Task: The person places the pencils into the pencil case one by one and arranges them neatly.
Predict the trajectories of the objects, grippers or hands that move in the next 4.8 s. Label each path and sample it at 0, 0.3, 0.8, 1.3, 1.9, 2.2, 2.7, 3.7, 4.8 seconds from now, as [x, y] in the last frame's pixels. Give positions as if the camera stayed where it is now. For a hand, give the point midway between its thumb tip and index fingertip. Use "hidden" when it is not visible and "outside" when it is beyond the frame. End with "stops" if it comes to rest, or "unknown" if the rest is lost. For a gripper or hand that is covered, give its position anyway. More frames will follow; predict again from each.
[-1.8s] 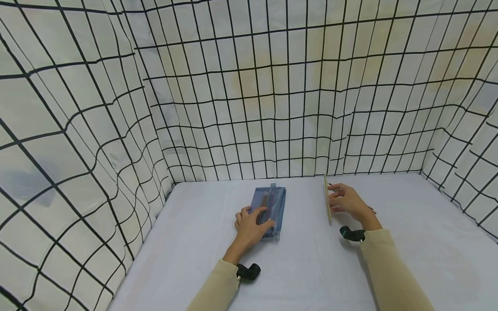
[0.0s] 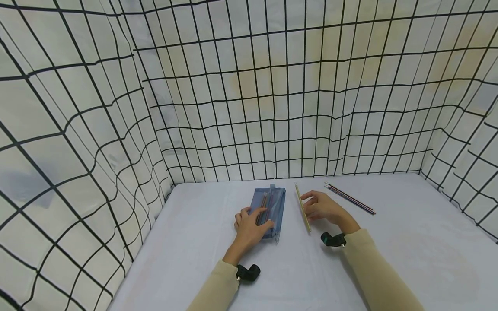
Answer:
yellow pencil: [303, 209] [299, 212] [293, 218] [287, 219] [281, 218] [279, 218] hidden hidden hidden
right hand: [292, 204] [289, 209] [282, 214] [276, 211] [271, 207] [270, 207] [270, 209] [298, 196] [328, 191]

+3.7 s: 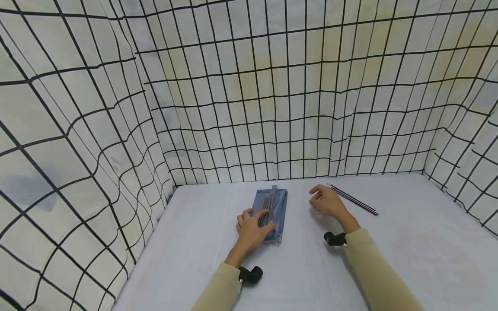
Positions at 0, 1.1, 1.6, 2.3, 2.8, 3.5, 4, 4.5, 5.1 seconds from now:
dark gray striped pencil: [352, 202] [352, 202] [352, 202] [343, 201] [345, 201] [344, 201] [341, 201] [338, 200] [331, 202]
right hand: [300, 197] [330, 192] [337, 194] [338, 199] [338, 200] [331, 196] [327, 193] [324, 192] [319, 192]

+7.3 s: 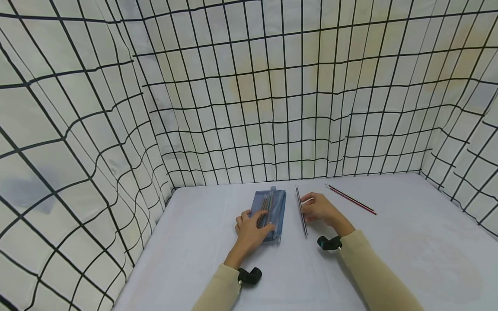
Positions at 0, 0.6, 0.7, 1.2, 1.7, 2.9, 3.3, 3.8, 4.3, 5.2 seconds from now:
dark gray striped pencil: [301, 212] [296, 215] [295, 215] [291, 219] [287, 220] [281, 220] hidden hidden hidden hidden
right hand: [291, 206] [286, 209] [285, 209] [281, 212] [277, 211] [272, 209] [272, 210] [279, 205] [299, 195] [330, 193]

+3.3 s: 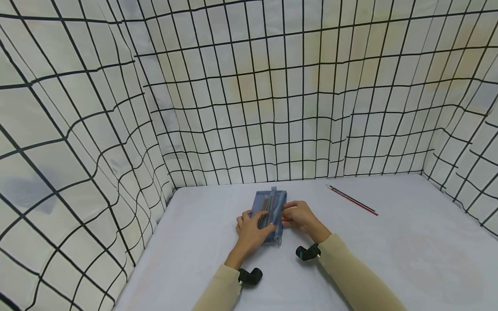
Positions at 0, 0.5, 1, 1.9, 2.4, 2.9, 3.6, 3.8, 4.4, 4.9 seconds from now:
red pencil: [353, 201] [353, 201] [353, 201] [353, 201] [353, 201] [353, 201] [345, 201] [345, 201] [342, 199] [340, 198]
right hand: [273, 210] [280, 205] [300, 195] [331, 194] [339, 195] [342, 198] [341, 201] [339, 201] [334, 197] [330, 194]

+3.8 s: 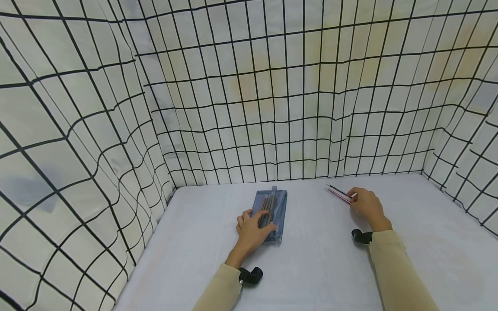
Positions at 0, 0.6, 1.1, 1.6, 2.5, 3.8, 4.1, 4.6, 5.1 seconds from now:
red pencil: [346, 200] [344, 198] [342, 198] [339, 198] [334, 200] [319, 203] [313, 204] [304, 209] [299, 214]
right hand: [339, 201] [334, 197] [330, 194] [326, 193] [323, 194] [308, 197] [304, 199] [295, 204] [289, 209]

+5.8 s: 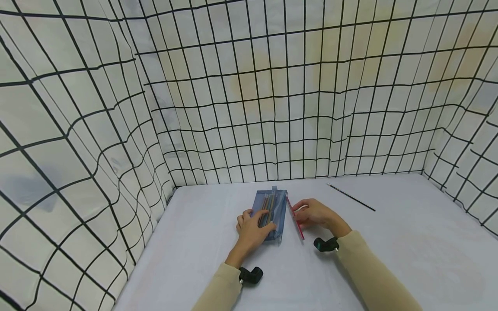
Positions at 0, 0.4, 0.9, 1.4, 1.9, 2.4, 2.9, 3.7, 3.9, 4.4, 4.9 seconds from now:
red pencil: [295, 219] [290, 219] [285, 220] [281, 221] [280, 221] hidden hidden hidden hidden hidden hidden
right hand: [284, 214] [279, 212] [273, 209] [272, 209] [271, 210] [280, 204] [302, 196] [329, 194] [332, 195] [339, 195] [341, 197]

